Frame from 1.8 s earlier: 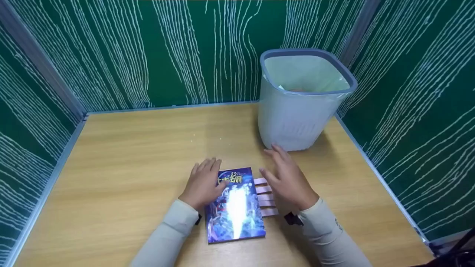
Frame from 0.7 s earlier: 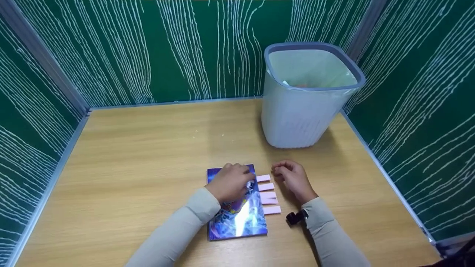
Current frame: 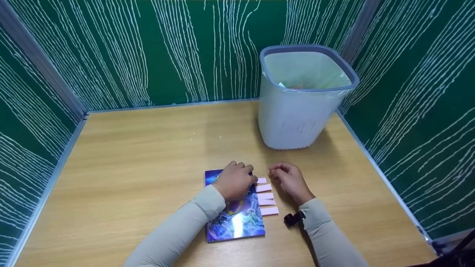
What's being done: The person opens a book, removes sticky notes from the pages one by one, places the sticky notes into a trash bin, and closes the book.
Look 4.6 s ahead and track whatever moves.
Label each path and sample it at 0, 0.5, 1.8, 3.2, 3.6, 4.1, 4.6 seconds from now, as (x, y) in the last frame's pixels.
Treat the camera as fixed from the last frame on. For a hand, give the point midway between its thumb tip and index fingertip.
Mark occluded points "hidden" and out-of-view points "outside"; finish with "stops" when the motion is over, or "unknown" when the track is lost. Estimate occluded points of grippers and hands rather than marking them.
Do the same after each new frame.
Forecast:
blue paperback book: (235, 205) (234, 205) (233, 203) (215, 204) stops
left hand: (262, 181) (262, 181) (232, 162) (190, 180) stops
right hand: (281, 168) (281, 169) (280, 170) (263, 183) (263, 181) (248, 186) (222, 203)

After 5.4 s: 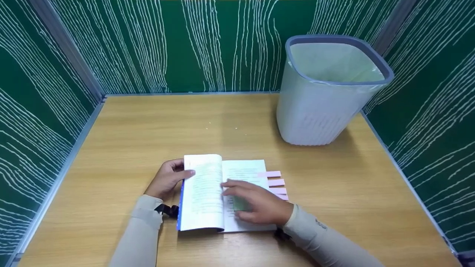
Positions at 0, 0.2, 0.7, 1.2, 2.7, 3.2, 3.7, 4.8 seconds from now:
green square sticky note: (242, 202) (242, 202) (246, 199) (244, 195) (245, 184) (248, 183) (255, 175) (275, 131)
right hand: (239, 203) (248, 201) (254, 201) (256, 193) (265, 181) (266, 178) (272, 169) (300, 128)

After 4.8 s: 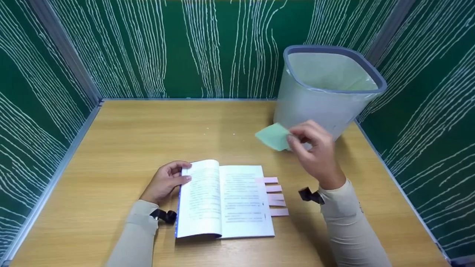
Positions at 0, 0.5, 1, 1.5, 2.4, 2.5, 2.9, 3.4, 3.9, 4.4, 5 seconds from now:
green square sticky note: (274, 136) (312, 101) (338, 90) (354, 77) (351, 74) (351, 75) hidden hidden hidden hidden hidden
right hand: (297, 134) (337, 108) (359, 104) (360, 98) (343, 97) (343, 97) (344, 96) (339, 102) (312, 122) (295, 146) (279, 165)

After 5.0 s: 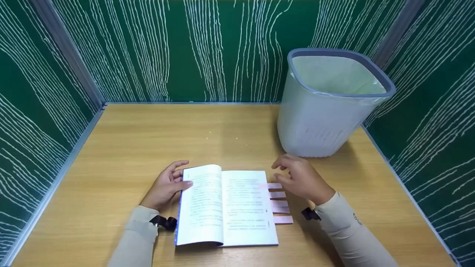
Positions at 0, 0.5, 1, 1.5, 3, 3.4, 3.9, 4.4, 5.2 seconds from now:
pink sticky tab: (272, 185) (272, 185) (270, 185) (271, 186) (271, 176) (276, 168) (279, 163) stops
right hand: (283, 171) (279, 181) (281, 185) (283, 186) (285, 176) (288, 171) (291, 166) (290, 168) (293, 165)

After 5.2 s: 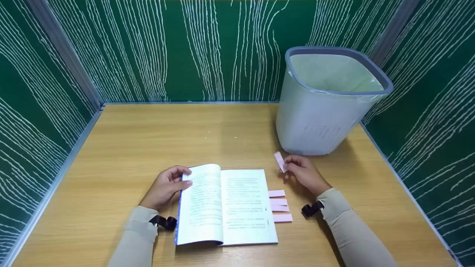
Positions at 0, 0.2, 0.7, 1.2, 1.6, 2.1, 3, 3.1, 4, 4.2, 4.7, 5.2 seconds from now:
pink sticky tab: (280, 162) (278, 160) (276, 160) (272, 157) (277, 147) (289, 123) (311, 84) (310, 82) (329, 72) (330, 72) hidden hidden
right hand: (292, 164) (291, 163) (290, 164) (287, 159) (294, 150) (308, 127) (330, 88) (330, 85) (345, 75) (345, 75) (344, 76) (335, 81)

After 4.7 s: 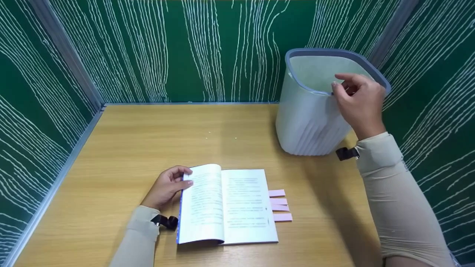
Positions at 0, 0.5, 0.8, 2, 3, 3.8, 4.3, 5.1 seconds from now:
right hand: (343, 77) (334, 82) (322, 98) (287, 156) (281, 182) (280, 191) (279, 191) (260, 192)

